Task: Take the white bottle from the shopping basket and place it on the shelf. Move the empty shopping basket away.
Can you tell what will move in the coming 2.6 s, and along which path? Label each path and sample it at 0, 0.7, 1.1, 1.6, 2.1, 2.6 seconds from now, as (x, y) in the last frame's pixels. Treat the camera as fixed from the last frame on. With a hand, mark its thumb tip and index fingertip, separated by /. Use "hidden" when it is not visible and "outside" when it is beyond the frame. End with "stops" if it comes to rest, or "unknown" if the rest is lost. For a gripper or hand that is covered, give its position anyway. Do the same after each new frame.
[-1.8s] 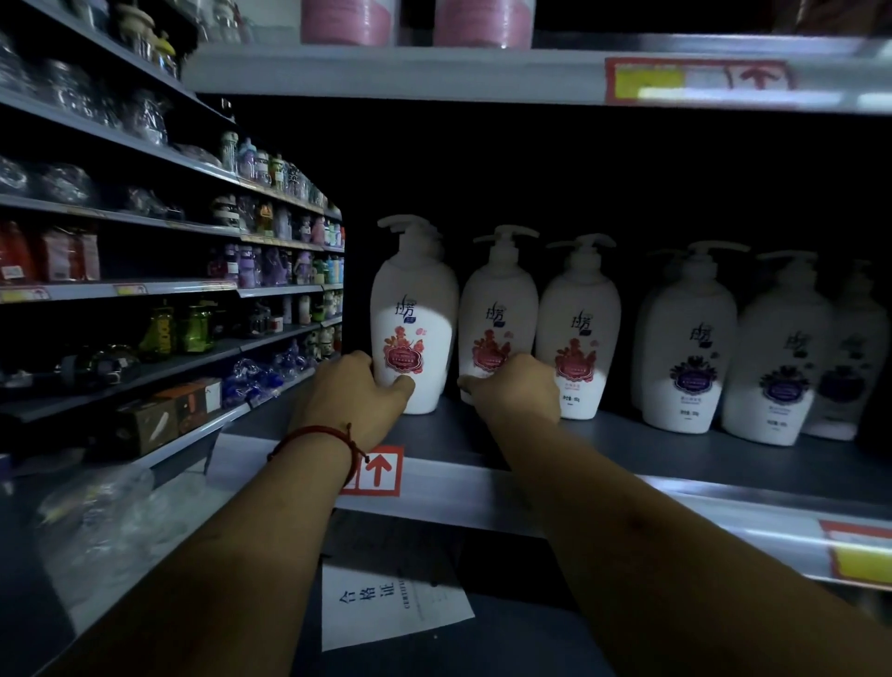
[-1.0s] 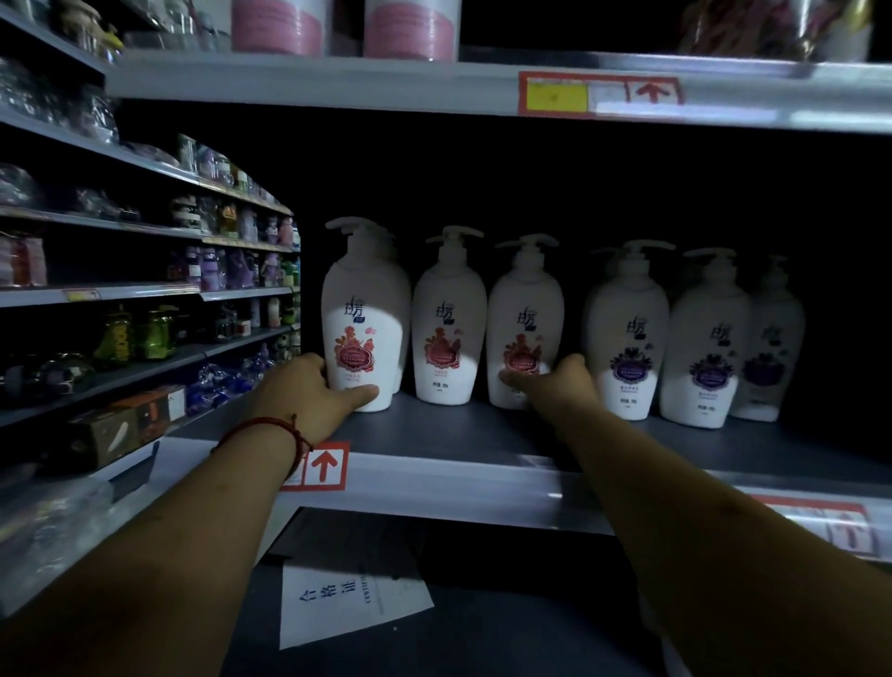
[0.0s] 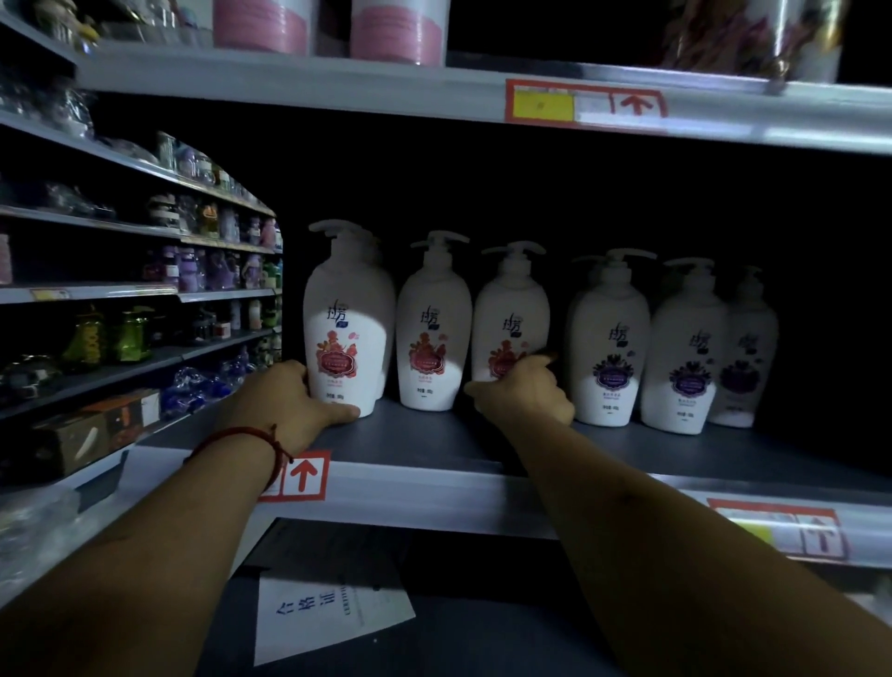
left hand: (362, 412)/(328, 389) (347, 382)/(320, 387) (485, 408)/(452, 359) outside outside outside
right hand: (467, 386)/(553, 355) (458, 391)/(530, 386) (590, 427)/(599, 363) outside outside outside

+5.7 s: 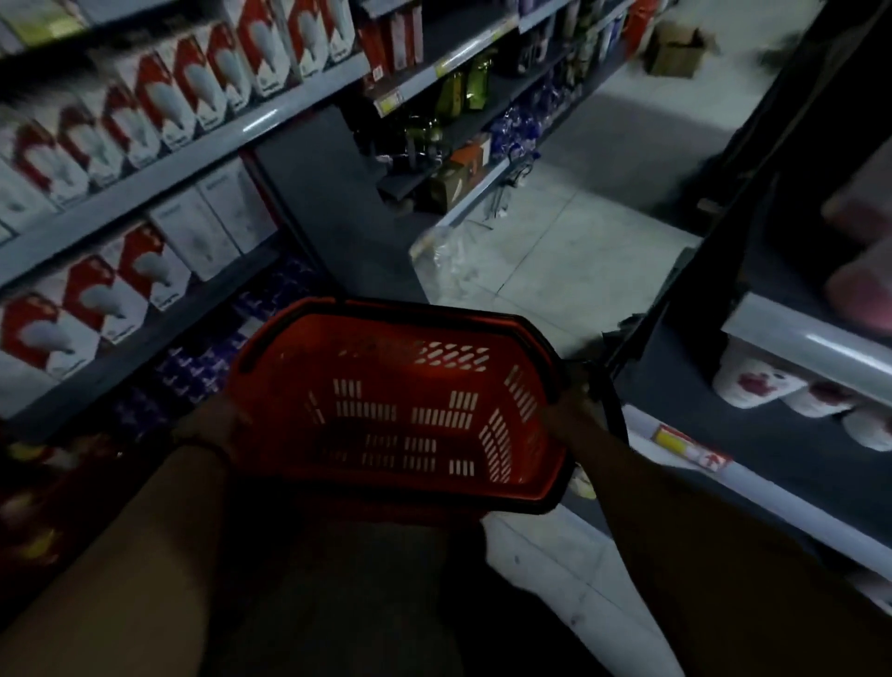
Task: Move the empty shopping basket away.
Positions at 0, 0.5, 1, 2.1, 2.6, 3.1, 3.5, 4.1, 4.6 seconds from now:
red plastic shopping basket: hidden hidden (507, 119) (652, 1) outside outside outside (723, 38) (724, 75)

